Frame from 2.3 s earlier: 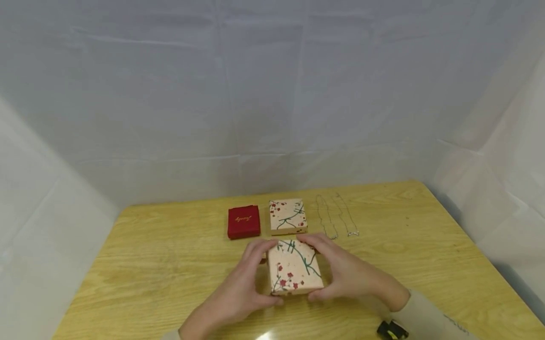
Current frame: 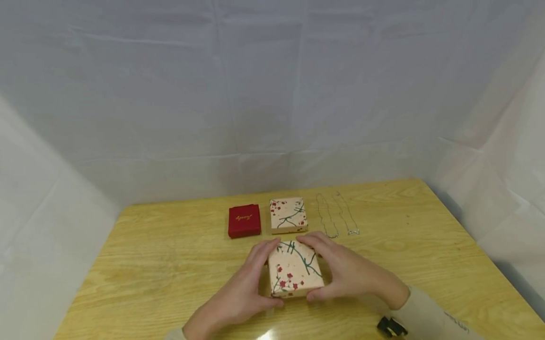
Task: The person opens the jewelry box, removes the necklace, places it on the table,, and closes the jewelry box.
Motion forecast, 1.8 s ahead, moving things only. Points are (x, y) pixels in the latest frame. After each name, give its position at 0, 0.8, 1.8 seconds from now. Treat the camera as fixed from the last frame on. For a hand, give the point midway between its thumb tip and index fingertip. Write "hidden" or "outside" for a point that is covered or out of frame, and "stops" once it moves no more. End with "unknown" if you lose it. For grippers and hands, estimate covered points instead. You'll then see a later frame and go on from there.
floral jewelry box lid: (295, 267) (295, 266) (306, 260)
cream jewelry box base: (292, 294) (291, 294) (281, 281)
right hand: (294, 262) (293, 262) (306, 256)

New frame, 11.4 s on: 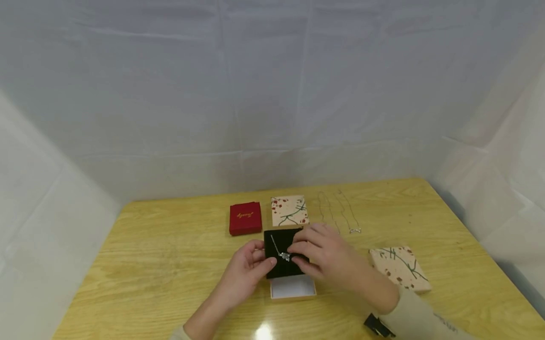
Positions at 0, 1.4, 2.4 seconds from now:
black foam insert: (286, 254) (292, 262) (294, 265)
silver pendant necklace: (284, 255) (285, 241) (279, 236)
right hand: (283, 252) (280, 237) (270, 227)

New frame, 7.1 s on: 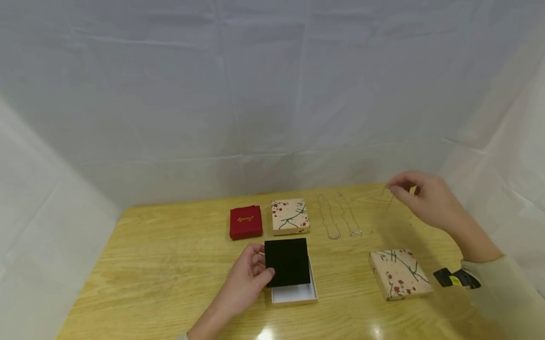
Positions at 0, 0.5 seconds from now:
silver pendant necklace: (381, 212) (374, 203)
right hand: (378, 188) (368, 167)

